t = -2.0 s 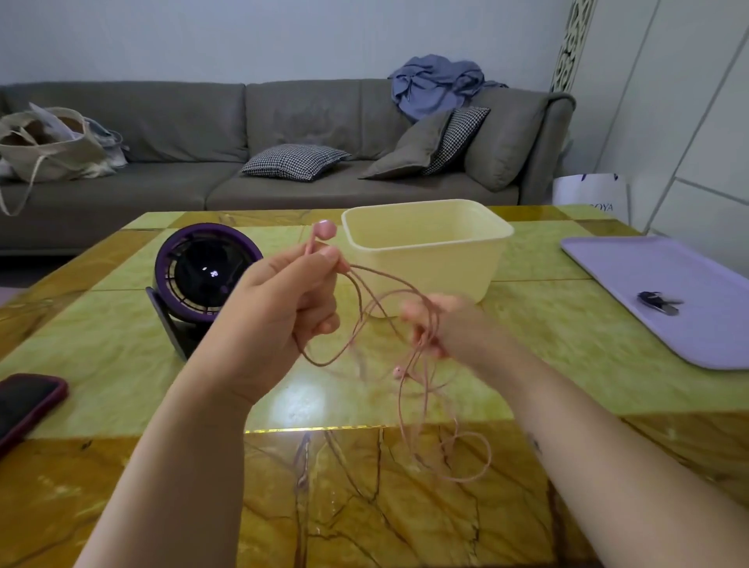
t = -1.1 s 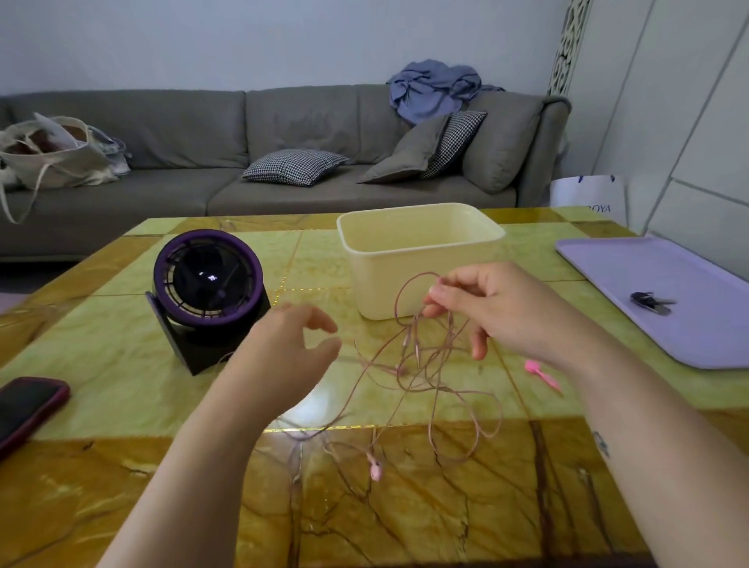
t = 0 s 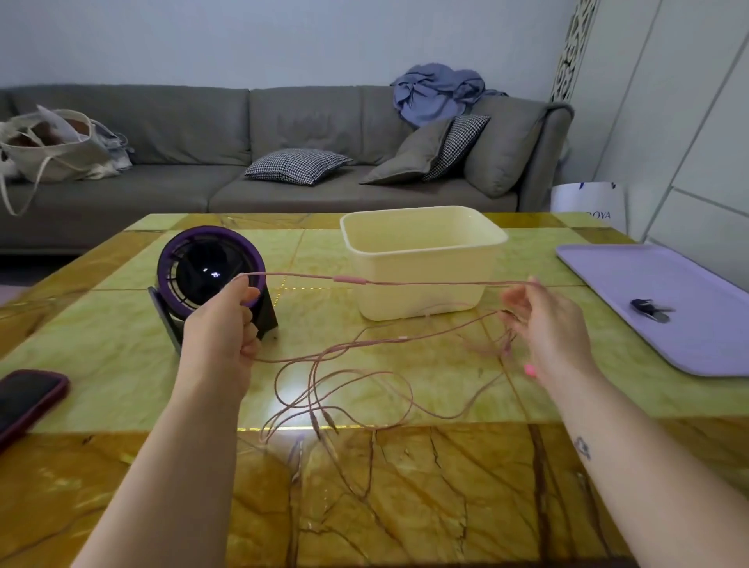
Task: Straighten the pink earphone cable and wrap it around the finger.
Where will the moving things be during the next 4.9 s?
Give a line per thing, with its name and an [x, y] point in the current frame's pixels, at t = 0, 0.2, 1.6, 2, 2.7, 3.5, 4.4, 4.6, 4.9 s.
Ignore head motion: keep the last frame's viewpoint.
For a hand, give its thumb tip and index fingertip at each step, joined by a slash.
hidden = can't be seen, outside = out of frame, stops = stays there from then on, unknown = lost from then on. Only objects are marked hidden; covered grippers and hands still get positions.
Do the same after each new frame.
pink earphone cable: [363, 343] [360, 364] [405, 405] [399, 413] [423, 391] [419, 414] [403, 395] [406, 399] [410, 407]
left hand: [243, 274]/[258, 287] [305, 292]/[305, 296] [422, 348]/[430, 336] [394, 360]/[421, 361] [382, 379]/[397, 375] [419, 359]/[432, 335] [375, 283]/[398, 279] [395, 292]/[419, 295] [414, 304]/[442, 299]
right hand: [532, 278]/[506, 294] [491, 266]/[476, 311] [465, 256]/[438, 296] [447, 251]/[419, 304] [544, 195]/[543, 227] [497, 236]/[487, 280] [490, 273]/[480, 303] [461, 302]/[462, 308] [400, 307]/[395, 295]

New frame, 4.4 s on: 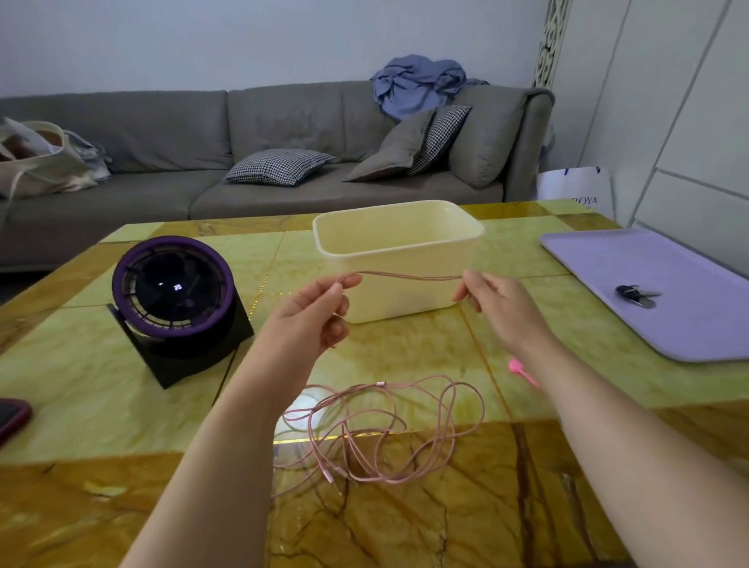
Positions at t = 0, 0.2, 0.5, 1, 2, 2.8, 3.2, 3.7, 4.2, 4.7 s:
pink earphone cable: [377, 404] [378, 409] [381, 418] [361, 394] [300, 352] [333, 358] [330, 362] [317, 356] [336, 404] [371, 358]
left hand: [340, 288]/[364, 283] [363, 296]/[389, 297] [382, 308]/[411, 301] [300, 274]/[314, 263] [256, 289]/[260, 288] [327, 328]/[319, 328] [282, 311]/[298, 328] [208, 282]/[248, 308] [289, 285]/[320, 313] [276, 292]/[314, 314]
right hand: [465, 269]/[455, 302] [436, 302]/[439, 307] [366, 312]/[362, 299] [463, 320]/[455, 329] [461, 326]/[456, 341] [426, 288]/[410, 308] [473, 325]/[464, 349] [464, 361]/[469, 370] [348, 355]/[341, 353] [428, 303]/[409, 314]

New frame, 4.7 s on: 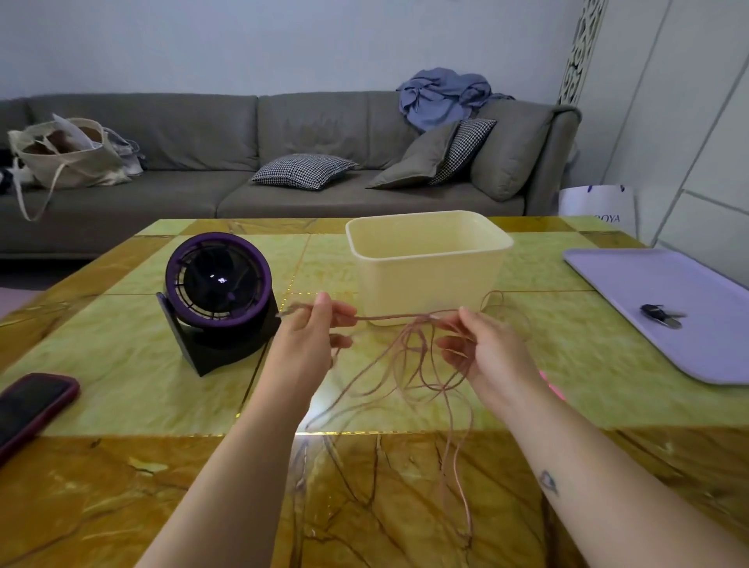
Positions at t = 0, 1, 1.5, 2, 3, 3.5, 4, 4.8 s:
pink earphone cable: [404, 357] [379, 369] [343, 354] [332, 385] [338, 372] [335, 395] [329, 356] [286, 411]
left hand: [318, 290]/[352, 312] [342, 310]/[360, 296] [234, 297]/[250, 277] [269, 296]/[282, 298] [248, 277]/[254, 245] [250, 290]/[270, 292] [263, 360]/[253, 308] [239, 290]/[262, 311]
right hand: [459, 308]/[441, 318] [432, 324]/[425, 353] [496, 320]/[492, 348] [471, 332]/[459, 354] [374, 411]/[364, 401] [479, 397]/[476, 416] [426, 247]/[416, 242] [484, 335]/[473, 356]

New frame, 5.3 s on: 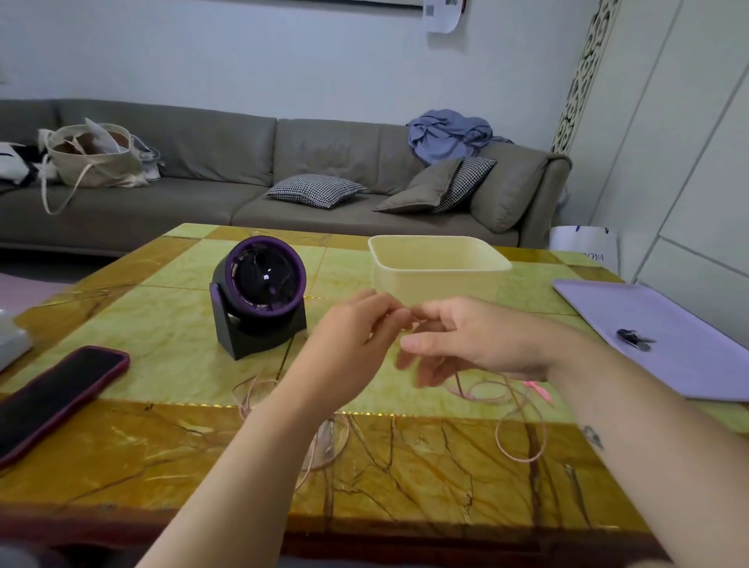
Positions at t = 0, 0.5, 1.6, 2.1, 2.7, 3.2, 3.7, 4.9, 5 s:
pink earphone cable: [404, 369] [403, 357] [435, 388] [391, 369] [388, 390] [392, 413] [392, 379] stops
left hand: [405, 310]/[410, 327] [313, 303]/[310, 308] [422, 369]/[420, 348] [335, 294]/[358, 298] [351, 293]/[377, 298] [348, 290]/[367, 294] [296, 339]/[324, 357] [273, 324]/[290, 301] [261, 313]/[286, 281]
right hand: [394, 345]/[378, 338] [494, 400]/[489, 405] [452, 250]/[455, 263] [439, 322]/[445, 331] [385, 350]/[377, 366] [386, 342]/[379, 351] [478, 236]/[473, 249] [463, 254]/[441, 283] [455, 266]/[435, 300]

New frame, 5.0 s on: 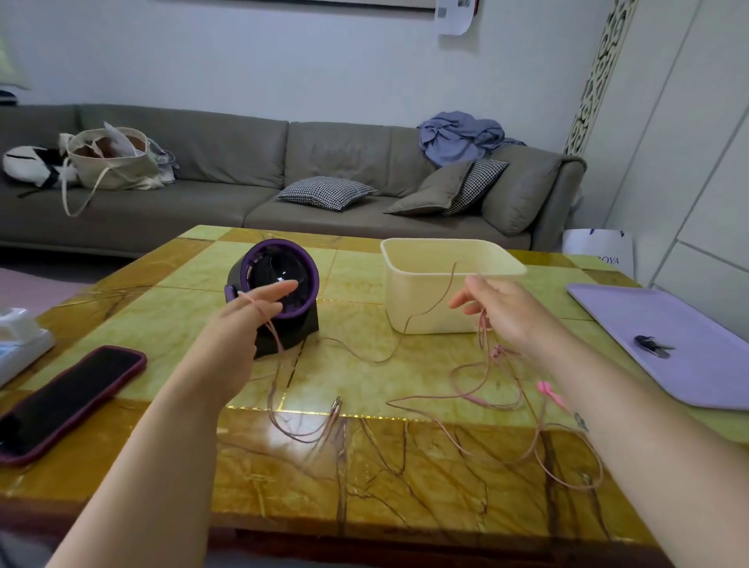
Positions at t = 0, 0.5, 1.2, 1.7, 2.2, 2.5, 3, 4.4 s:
pink earphone cable: [410, 389] [361, 397] [343, 356] [351, 395] [409, 418] [439, 422] [468, 413] [455, 400]
left hand: [276, 316]/[301, 284] [269, 293]/[290, 289] [273, 337]/[294, 349] [250, 362]/[266, 370] [374, 344]/[381, 346] [461, 380]/[465, 383] [485, 348]/[482, 332] [420, 329]/[427, 342]
right hand: [471, 271]/[451, 305] [355, 364]/[354, 318] [356, 269]/[353, 277] [320, 352]/[305, 341] [490, 351]/[482, 356] [506, 362]/[499, 365] [476, 331]/[477, 338] [533, 269]/[523, 256]

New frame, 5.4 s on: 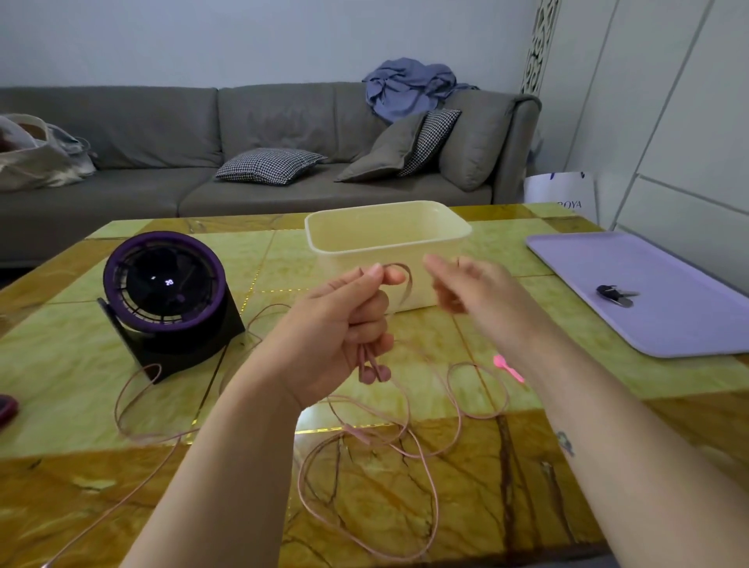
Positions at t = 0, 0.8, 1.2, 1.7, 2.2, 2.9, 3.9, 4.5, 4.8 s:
pink earphone cable: [369, 416] [366, 411] [371, 413] [376, 408] [365, 410] [353, 403] [359, 415] [347, 386] [336, 384]
left hand: [388, 268]/[409, 281] [322, 241]/[337, 227] [380, 301]/[409, 322] [375, 255]/[409, 243] [368, 283]/[410, 309] [317, 263]/[349, 254] [379, 281]/[409, 314] [318, 249]/[340, 236] [283, 253]/[294, 237]
right hand: [421, 251]/[429, 292] [376, 329]/[368, 359] [381, 297]/[384, 324] [389, 293]/[395, 328] [389, 287]/[390, 321] [358, 341]/[360, 367] [386, 326]/[392, 340] [387, 316]/[386, 339] [383, 352]/[381, 358]

